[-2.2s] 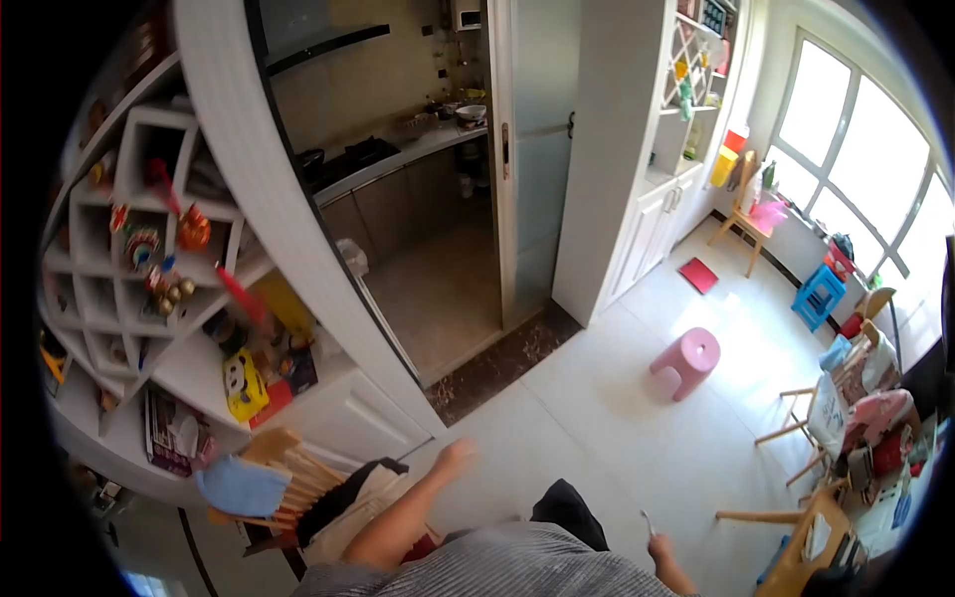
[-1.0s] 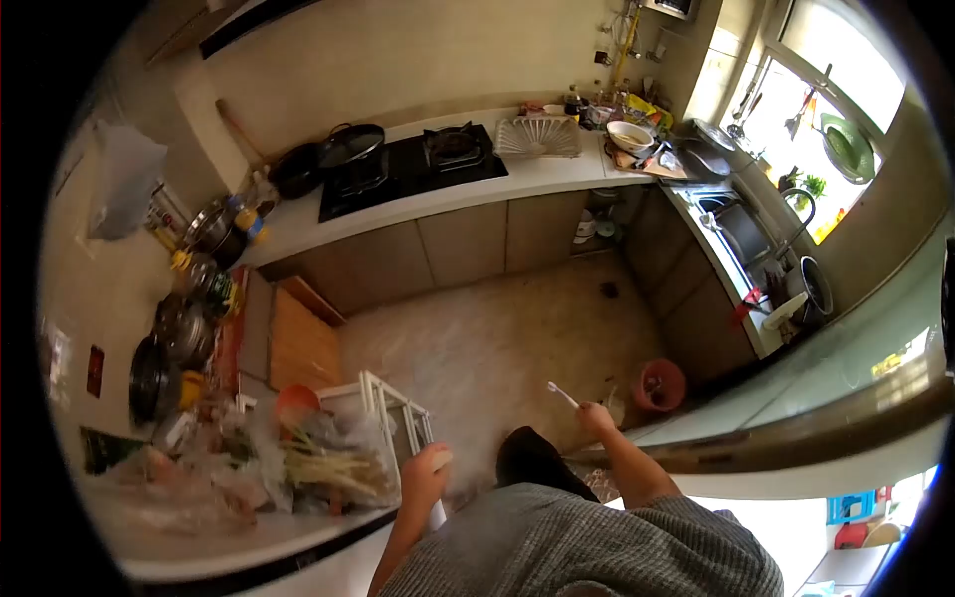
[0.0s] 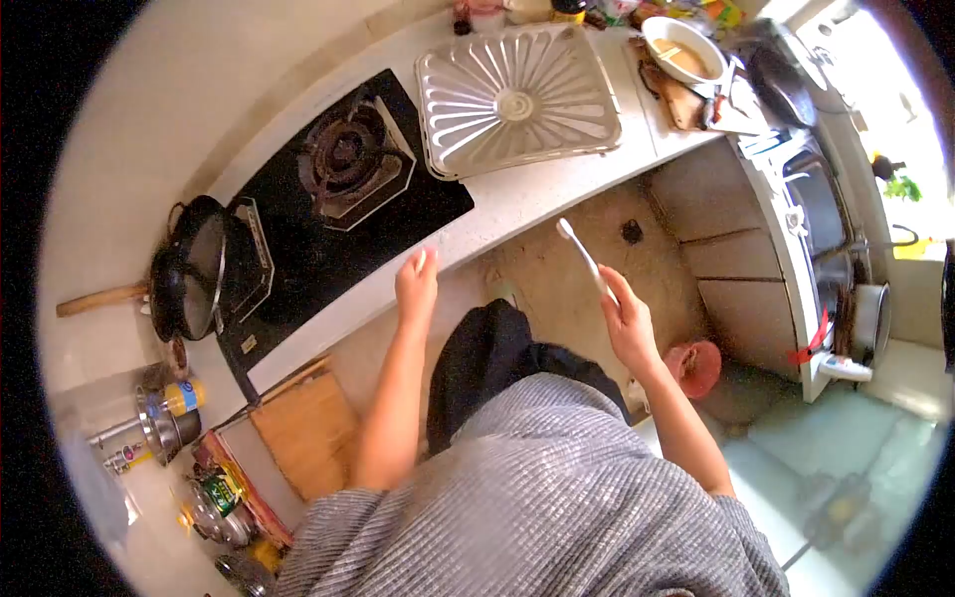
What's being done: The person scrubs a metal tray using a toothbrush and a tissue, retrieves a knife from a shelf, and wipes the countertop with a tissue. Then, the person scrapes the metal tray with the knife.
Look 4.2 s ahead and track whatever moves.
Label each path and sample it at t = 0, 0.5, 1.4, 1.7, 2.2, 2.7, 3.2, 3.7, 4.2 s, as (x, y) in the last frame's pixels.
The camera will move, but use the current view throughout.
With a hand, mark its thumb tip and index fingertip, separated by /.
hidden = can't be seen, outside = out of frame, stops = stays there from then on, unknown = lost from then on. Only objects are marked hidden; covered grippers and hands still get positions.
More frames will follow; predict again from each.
white and lilac toothbrush: (589, 261) (525, 140) (519, 153) (520, 136) (520, 146) (528, 137) (522, 139) (528, 148) (534, 127)
crumpled white tissue: (421, 258) (470, 188) (470, 180) (476, 180) (480, 176) (487, 171) (488, 173) (493, 165) (499, 166)
ribbed metal tray: (515, 103) (515, 103) (507, 86) (507, 87) (510, 85) (513, 81) stops
left hand: (437, 253)/(436, 255) (486, 171)/(492, 185) (491, 158)/(490, 168) (497, 160)/(495, 170) (502, 157)/(500, 165) (511, 156)/(506, 163) (510, 158)/(506, 166) (515, 149)/(513, 158) (519, 150)/(517, 159)
right hand: (605, 300)/(603, 272) (551, 170)/(537, 144) (549, 186)/(529, 156) (548, 167)/(531, 139) (544, 182)/(529, 149) (554, 171)/(538, 141) (543, 177)/(531, 146) (548, 183)/(536, 152) (553, 159)/(544, 131)

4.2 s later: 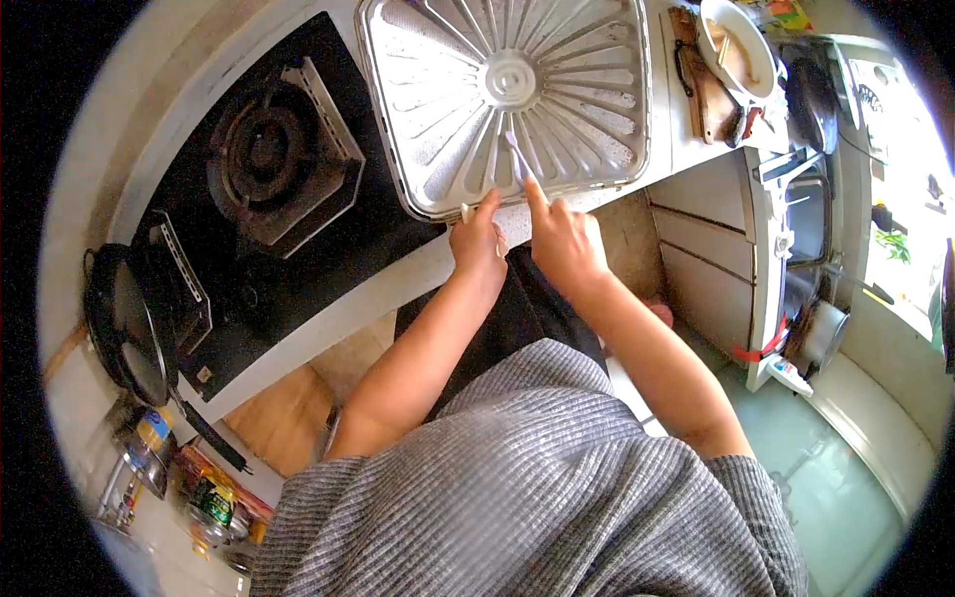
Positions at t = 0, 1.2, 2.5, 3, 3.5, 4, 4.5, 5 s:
white and lilac toothbrush: (524, 167) (526, 185) (613, 268) (556, 240) (547, 228) (546, 227) (553, 222) (558, 244)
crumpled white tissue: (466, 212) hidden (483, 238) (481, 241) (480, 238) (483, 239) (502, 233) (477, 208)
ribbed metal tray: (509, 79) (522, 81) (579, 97) (575, 97) (568, 92) (561, 91) (605, 117) (611, 104)
left hand: (495, 190)/(491, 201) (494, 186)/(493, 204) (486, 169)/(485, 185) (484, 171)/(482, 188) (481, 171)/(479, 188) (482, 173)/(482, 189) (507, 157)/(513, 178) (489, 131)/(504, 148)
right hand: (545, 225)/(537, 178) (543, 238)/(533, 200) (636, 292)/(610, 264) (575, 251)/(547, 233) (557, 243)/(538, 221) (560, 242)/(540, 220) (567, 238)/(541, 214) (570, 257)/(549, 235)

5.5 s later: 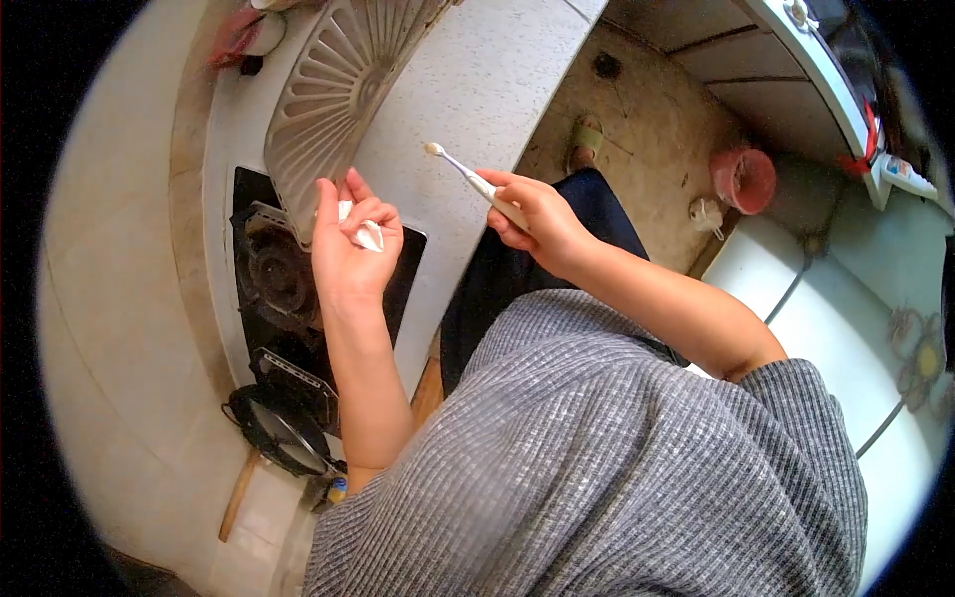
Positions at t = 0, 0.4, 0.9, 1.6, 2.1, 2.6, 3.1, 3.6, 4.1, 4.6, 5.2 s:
white and lilac toothbrush: (479, 184) (482, 183) (484, 188) (483, 198) (469, 200) (463, 180) (454, 187) (457, 190) (452, 186) (454, 188) (470, 213)
crumpled white tissue: (367, 234) (369, 236) (373, 238) (448, 245) (456, 243) stops
left hand: (322, 183)/(343, 177) (324, 184)/(345, 178) (326, 185)/(347, 179) (407, 192)/(424, 196) stops
right hand: (499, 194)/(473, 177) (507, 190)/(476, 175) (506, 194)/(480, 180) (503, 201)/(478, 187) (485, 207)/(460, 192) (472, 184)/(450, 170) (465, 194)/(444, 183) (471, 198)/(452, 187) (459, 191)/(441, 180) (464, 197)/(449, 181) (487, 226)/(469, 207)

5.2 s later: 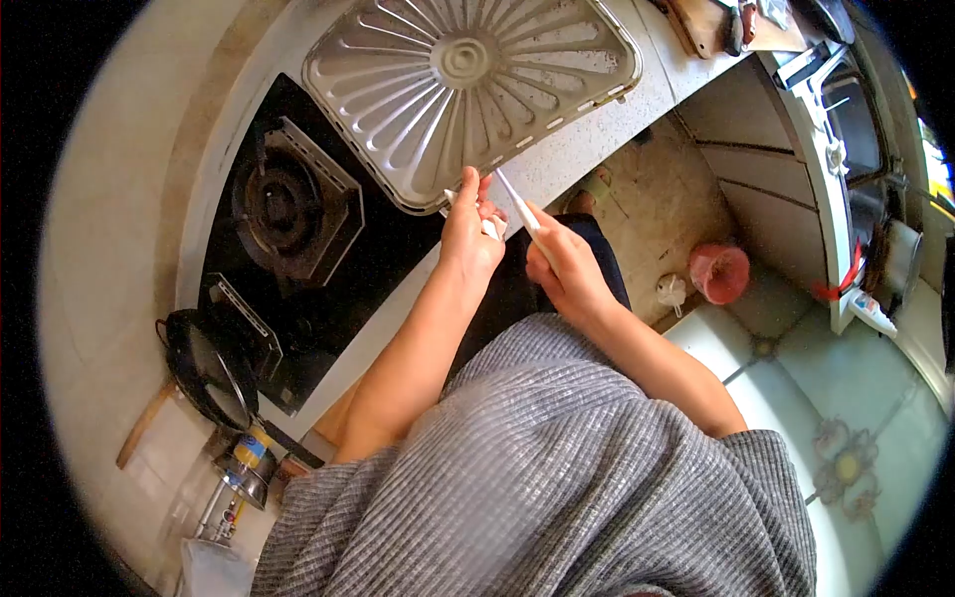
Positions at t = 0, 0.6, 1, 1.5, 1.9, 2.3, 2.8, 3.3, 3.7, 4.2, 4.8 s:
white and lilac toothbrush: (524, 212) (561, 207) (523, 164) (515, 173) (525, 164) (524, 153) (517, 169) (528, 157) (522, 152) (518, 151) (528, 158)
crumpled white tissue: (489, 228) (497, 226) (497, 225) (461, 199) stops
right hand: (539, 230)/(520, 207) (576, 232)/(565, 209) (553, 206)/(537, 176) (548, 214)/(528, 187) (549, 205)/(535, 173) (553, 195)/(535, 165) (546, 215)/(529, 183) (552, 200)/(539, 169) (547, 197)/(535, 163) (543, 200)/(531, 165) (549, 205)/(541, 170)

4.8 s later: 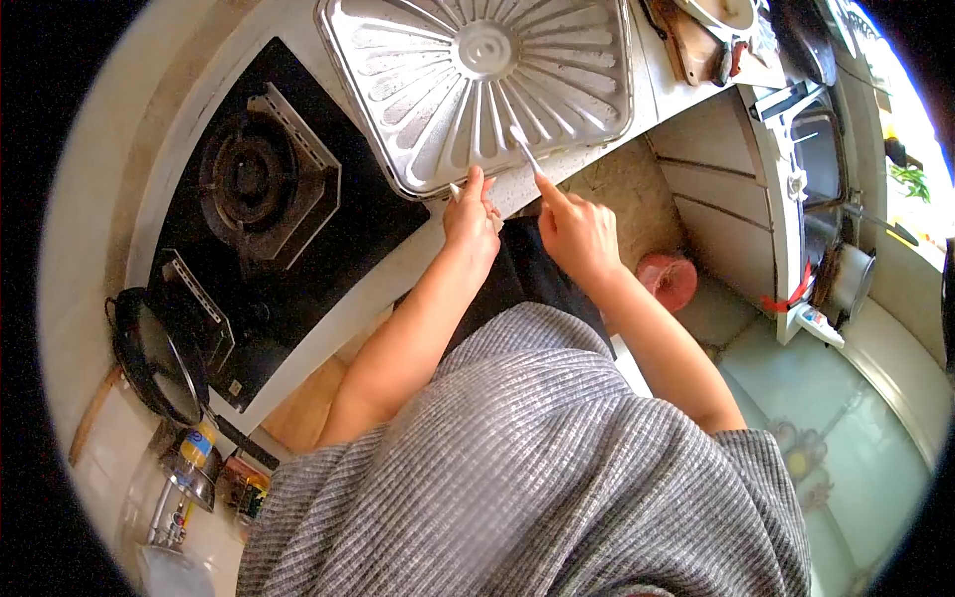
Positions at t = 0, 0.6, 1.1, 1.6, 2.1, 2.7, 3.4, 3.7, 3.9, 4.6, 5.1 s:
white and lilac toothbrush: (533, 163) (527, 165) (536, 189) (534, 163) (534, 160) (571, 181) (547, 175) (541, 176) (550, 123) (596, 222) (544, 213)
crumpled white tissue: (455, 191) (457, 192) (460, 192) (461, 194) (460, 194) (494, 227) (465, 194) (465, 193) (462, 192) (455, 185) (458, 174)
ribbed metal tray: (483, 49) (493, 52) (500, 53) (501, 56) (503, 55) (498, 56) (498, 57) (499, 54) (503, 57) (542, 64) (546, 58)
left hand: (475, 166)/(481, 176) (480, 169)/(483, 181) (479, 170)/(481, 180) (482, 173)/(484, 184) (484, 171)/(486, 183) (477, 169)/(484, 183) (487, 168)/(493, 183) (488, 170)/(491, 181) (486, 165)/(491, 174) (449, 109)/(466, 126) (452, 95)/(470, 107)
right hand: (547, 210)/(544, 176) (548, 217)/(537, 180) (554, 239)/(544, 206) (550, 209)/(543, 175) (546, 211)/(542, 172) (594, 196)/(565, 174) (571, 216)/(558, 186) (562, 223)/(550, 191) (570, 168)/(562, 138) (600, 264)/(607, 237) (558, 253)/(554, 225)

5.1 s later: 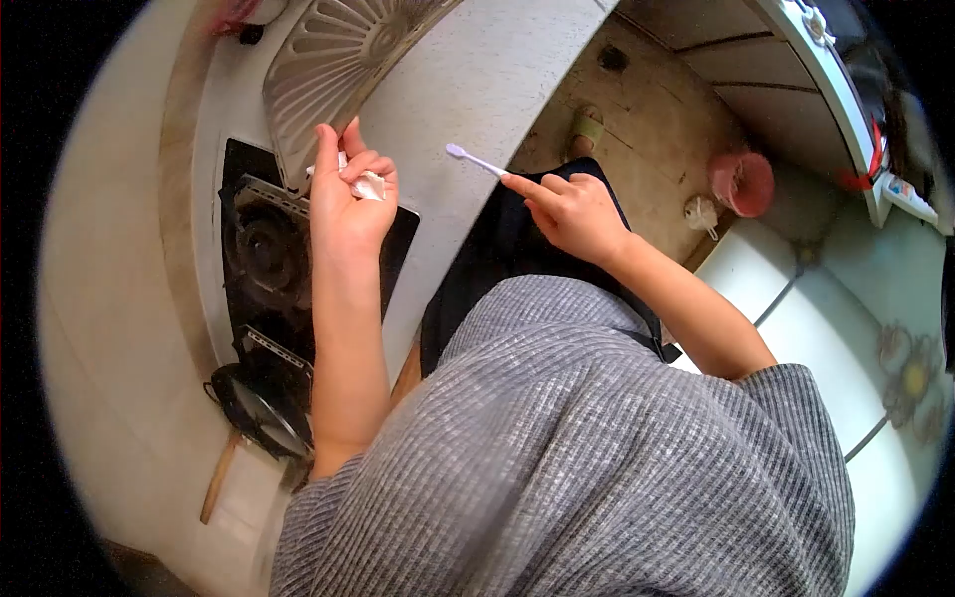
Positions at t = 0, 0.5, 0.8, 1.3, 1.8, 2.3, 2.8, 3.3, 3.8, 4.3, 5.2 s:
white and lilac toothbrush: (495, 170) (480, 139) (481, 138) (511, 169) (484, 139) (464, 114) (489, 148) (465, 114) (476, 124) (487, 142) (459, 109)
crumpled white tissue: (367, 185) (373, 185) (375, 187) (409, 203) (462, 202) (436, 178) stops
left hand: (319, 129)/(342, 126) (326, 129)/(346, 127) (326, 129)/(350, 129) (369, 147)/(384, 148) (415, 150)/(435, 155) (439, 147)/(455, 154) stops
right hand: (536, 205)/(511, 178) (520, 179)/(493, 146) (522, 179)/(495, 149) (552, 208)/(527, 183) (528, 185)/(499, 152) (511, 149)/(486, 127) (526, 175)/(501, 154) (508, 150)/(480, 123) (515, 163)/(489, 136) (525, 187)/(499, 156) (497, 145)/(469, 117)

